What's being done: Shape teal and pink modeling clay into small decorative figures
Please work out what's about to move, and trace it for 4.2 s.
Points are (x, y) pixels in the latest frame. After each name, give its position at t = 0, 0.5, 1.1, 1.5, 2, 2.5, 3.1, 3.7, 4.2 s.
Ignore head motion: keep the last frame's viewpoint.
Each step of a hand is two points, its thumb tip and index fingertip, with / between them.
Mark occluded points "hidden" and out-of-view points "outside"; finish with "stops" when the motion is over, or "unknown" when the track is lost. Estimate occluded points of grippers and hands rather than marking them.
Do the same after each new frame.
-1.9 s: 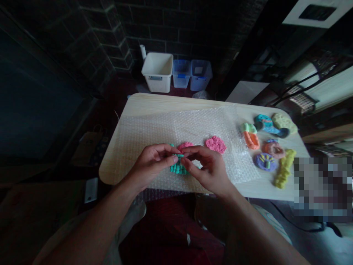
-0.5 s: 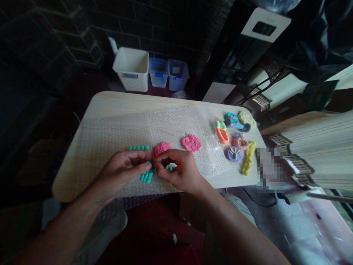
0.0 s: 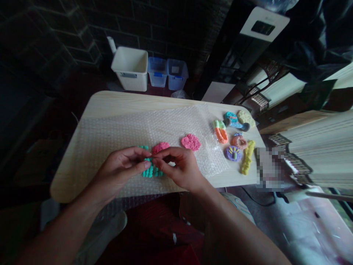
teal clay piece made of tiny beads: (148, 169) (147, 167) (146, 166) (146, 165) (145, 161) (145, 159) (128, 154) (127, 170) (122, 173)
left hand: (153, 162)/(151, 156) (153, 161)/(151, 157) (152, 162)/(151, 158) (151, 160)/(150, 158) (150, 158)/(149, 155) (150, 158)/(150, 155) (127, 145)/(124, 144) (128, 163)/(126, 162) (147, 167)/(149, 159)
right hand: (152, 164)/(151, 163) (154, 162)/(154, 161) (153, 163)/(152, 161) (152, 163)/(152, 160) (153, 160)/(152, 159) (153, 162)/(145, 161) (157, 156)/(154, 156) (148, 166)/(146, 165) (148, 167)/(147, 164)

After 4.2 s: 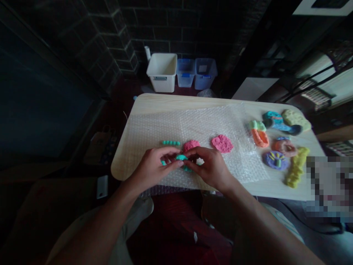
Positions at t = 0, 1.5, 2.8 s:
small teal clay lump: (181, 158) (183, 161) (155, 143)
left hand: (183, 161)/(183, 155) (184, 161)/(184, 164) (159, 156)/(160, 153)
right hand: (183, 162)/(182, 159) (189, 161)/(188, 160) (195, 146)/(199, 150)

